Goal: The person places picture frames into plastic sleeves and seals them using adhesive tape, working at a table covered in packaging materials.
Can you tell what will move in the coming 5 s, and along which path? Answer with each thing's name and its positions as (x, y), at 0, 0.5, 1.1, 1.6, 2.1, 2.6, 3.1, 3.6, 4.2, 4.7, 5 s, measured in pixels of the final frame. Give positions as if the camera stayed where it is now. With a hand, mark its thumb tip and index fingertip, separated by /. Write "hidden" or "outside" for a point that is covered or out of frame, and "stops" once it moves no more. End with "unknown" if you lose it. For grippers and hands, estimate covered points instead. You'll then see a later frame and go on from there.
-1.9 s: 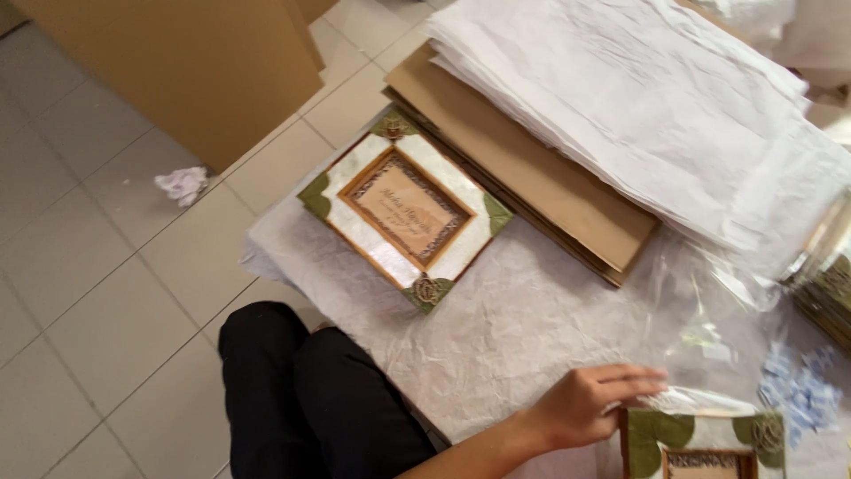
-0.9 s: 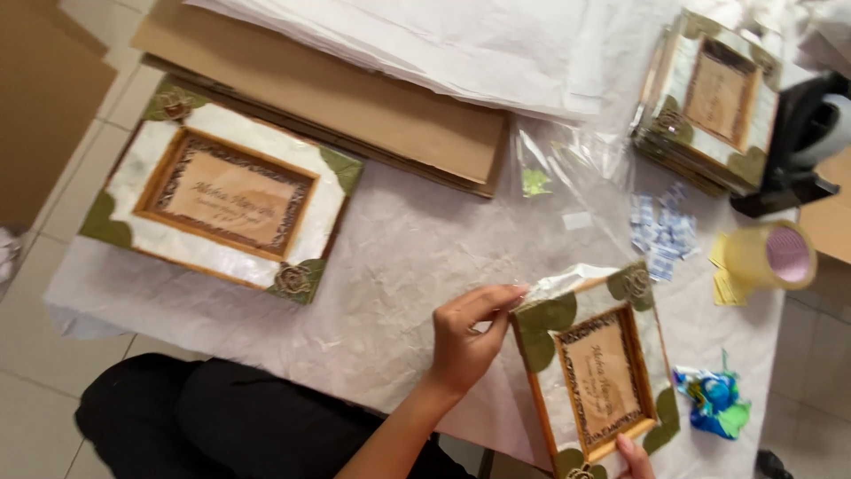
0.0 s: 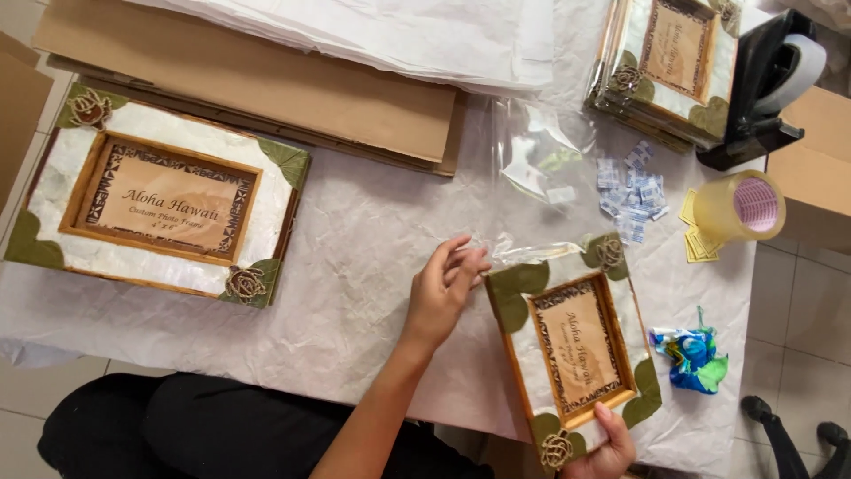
green and white picture frame: (577, 347) (564, 350) (560, 350) (541, 349) (537, 360) (535, 360) (538, 364) stops
clear plastic sleeve: (545, 176) (542, 175) (531, 178) (536, 177) (538, 181) (532, 179) (524, 176) stops
left hand: (478, 255)/(475, 238) (494, 242)/(497, 248) (481, 264)/(484, 268) (474, 260)/(473, 251) (473, 256)/(474, 251) (468, 253)/(475, 257) (471, 274)/(485, 260) (470, 264)/(487, 256) (476, 254)/(481, 264) (475, 256)/(468, 268) (478, 263)/(488, 252)
right hand: (603, 406)/(612, 363) (588, 411)/(593, 375) (584, 415)/(590, 392) (565, 410)/(556, 374) (561, 419)/(552, 382) (565, 415)/(553, 383) (569, 410)/(552, 383) (572, 408)/(559, 384) stops

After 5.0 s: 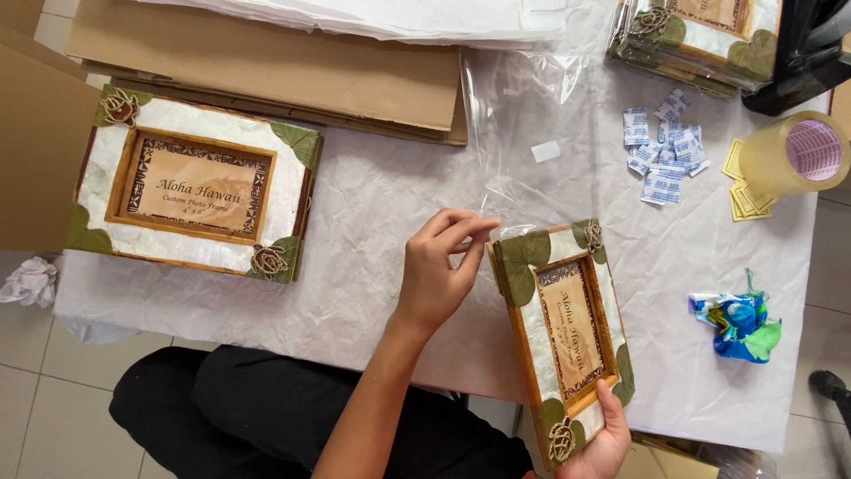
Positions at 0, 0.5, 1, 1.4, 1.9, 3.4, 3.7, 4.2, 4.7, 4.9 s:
green and white picture frame: (569, 335) (568, 335) (565, 333) (564, 334) (566, 334) (570, 335) (571, 334) (567, 332) (559, 327) (548, 324)
clear plastic sleeve: (529, 141) (537, 141) (537, 142) (536, 143) (543, 144) (565, 143) (563, 144) (562, 137) (569, 141) (567, 145)
left hand: (488, 236)/(497, 223) (492, 236)/(494, 220) (490, 247)/(499, 226) (488, 246)/(493, 231) (492, 251)/(498, 237) (488, 239)/(483, 239) (488, 241)/(489, 247) (478, 240)/(482, 254) (493, 245)/(485, 229) (500, 239)/(488, 219)
right hand: (600, 382)/(589, 358) (599, 383)/(587, 359) (598, 384)/(576, 356) (596, 386)/(581, 357) (599, 388)/(589, 356) (594, 397)/(596, 360) (596, 397)/(599, 363) (589, 394)/(610, 364) (570, 385)/(558, 352) (556, 391)/(516, 372)

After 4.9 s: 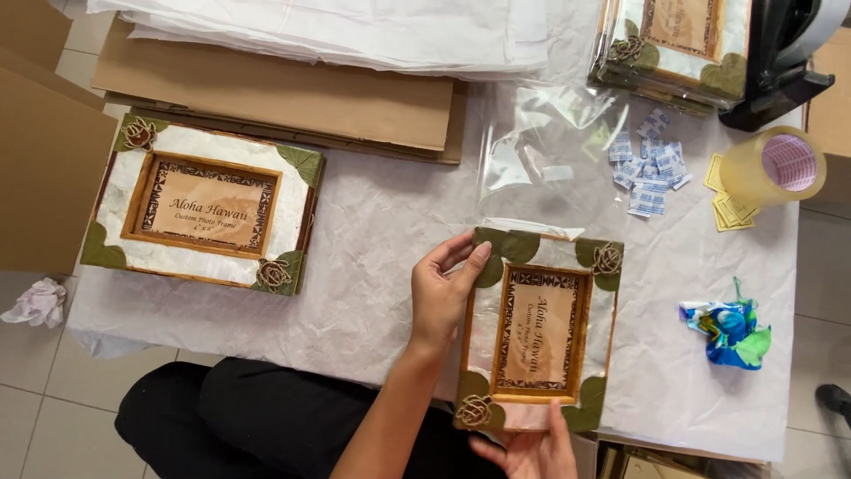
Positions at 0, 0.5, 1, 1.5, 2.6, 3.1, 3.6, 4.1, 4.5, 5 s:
green and white picture frame: (539, 331) (526, 325) (520, 327) (519, 327) (518, 332) (514, 330) (528, 337) (585, 270) (568, 237) (562, 235)
clear plastic sleeve: (548, 160) (544, 157) (537, 161) (544, 161) (554, 165) (547, 164) (573, 170) (720, 62) (727, 43) (708, 51)
left hand: (487, 249)/(477, 231) (478, 243)/(466, 226) (483, 247)/(467, 237) (483, 245)/(471, 240) (482, 247)/(478, 243) (478, 248)/(474, 243) (490, 240)/(485, 236) (506, 192)/(505, 156) (487, 190)/(485, 157) (475, 206)/(470, 179)
right hand: (550, 399)/(512, 382) (525, 259)/(520, 233) (501, 232)/(491, 230) (496, 230)/(489, 230) (487, 224)/(483, 225) (484, 231)/(475, 236) (622, 270)/(642, 252) (779, 228)/(763, 179) (710, 248)/(715, 178) (684, 243)/(679, 202)

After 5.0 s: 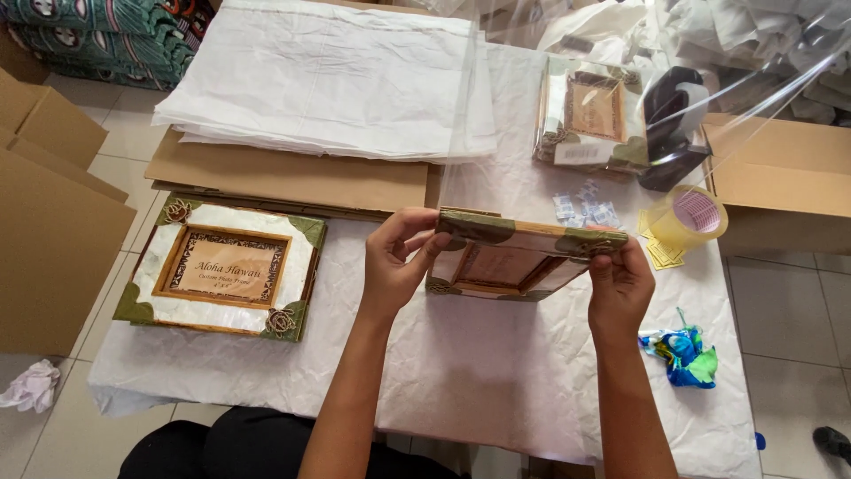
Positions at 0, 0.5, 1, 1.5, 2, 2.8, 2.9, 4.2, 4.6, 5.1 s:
green and white picture frame: (516, 257) (518, 257) (517, 264) (511, 263) (513, 253) (514, 282) (511, 279) (502, 270) (502, 263) (496, 257)
clear plastic sleeve: (585, 126) (591, 126) (601, 141) (561, 172) (531, 219) (514, 260) (512, 259) (502, 258) stops
left hand: (448, 235)/(443, 216) (460, 242)/(451, 209) (468, 250)/(466, 232) (465, 258)/(459, 253) (465, 270)/(456, 268) (468, 283)/(442, 249) (467, 284)/(440, 249) (481, 338)/(442, 267) (483, 337)/(446, 280) (463, 324)/(438, 282)
right hand: (607, 257)/(602, 231) (622, 259)/(618, 221) (615, 270)/(610, 246) (585, 268)/(584, 260) (550, 287)/(548, 278) (561, 328)/(582, 297) (558, 324)/(577, 296) (520, 347)/(566, 300) (520, 338)/(563, 307) (538, 333)/(555, 319)

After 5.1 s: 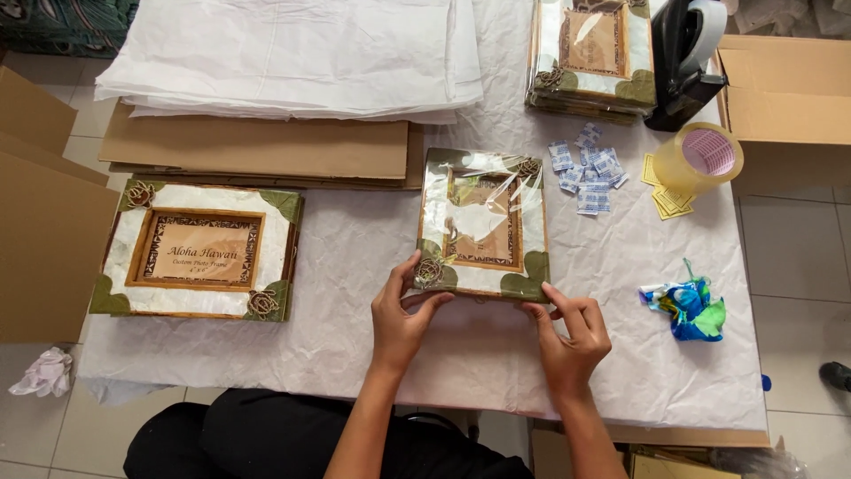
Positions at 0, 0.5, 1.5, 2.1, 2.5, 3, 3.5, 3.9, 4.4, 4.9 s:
green and white picture frame: (483, 222) (481, 220) (495, 224) (498, 225) (497, 222) (496, 219) (490, 210) (492, 208) (500, 215) (487, 208)
clear plastic sleeve: (483, 222) (481, 220) (495, 224) (498, 225) (497, 222) (496, 219) (490, 210) (492, 208) (500, 215) (487, 208)
left hand: (450, 297)/(421, 254) (434, 293)/(430, 261) (457, 292)/(451, 268) (464, 297)/(454, 273) (465, 297)/(450, 265) (457, 287)/(451, 261) (460, 275)/(457, 257) (459, 275)/(455, 260) (458, 279)/(429, 256) (479, 278)/(451, 260)
right hand: (531, 300)/(549, 285) (503, 306)/(513, 287) (510, 290)/(501, 282) (483, 286)/(473, 280) (523, 290)/(512, 282) (551, 285)/(546, 266) (495, 277)/(500, 269) (553, 272)/(556, 257) (557, 278)/(573, 270) (536, 284)/(554, 273)

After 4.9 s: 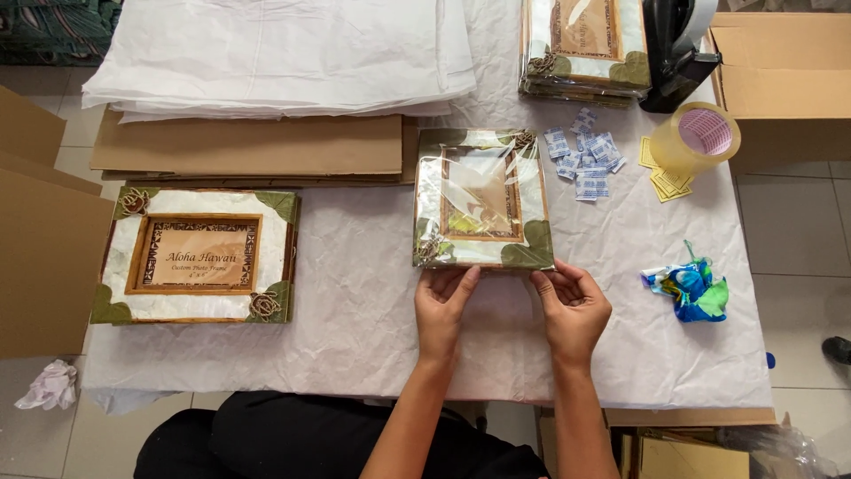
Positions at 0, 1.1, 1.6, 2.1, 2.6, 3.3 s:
green and white picture frame: (481, 197) (501, 225) (499, 234) (494, 235) (489, 249) (497, 271)
clear plastic sleeve: (481, 197) (501, 225) (499, 234) (494, 235) (489, 249) (497, 271)
left hand: (477, 268)/(448, 251) (521, 197)/(531, 186) (536, 216)/(540, 214) (528, 225)/(538, 224) (522, 242)/(545, 236) (546, 272)/(577, 264)
right hand: (534, 270)/(552, 259) (577, 197)/(593, 162) (569, 215)/(580, 216) (570, 237)/(595, 217) (604, 232)/(614, 237) (620, 274)/(625, 282)

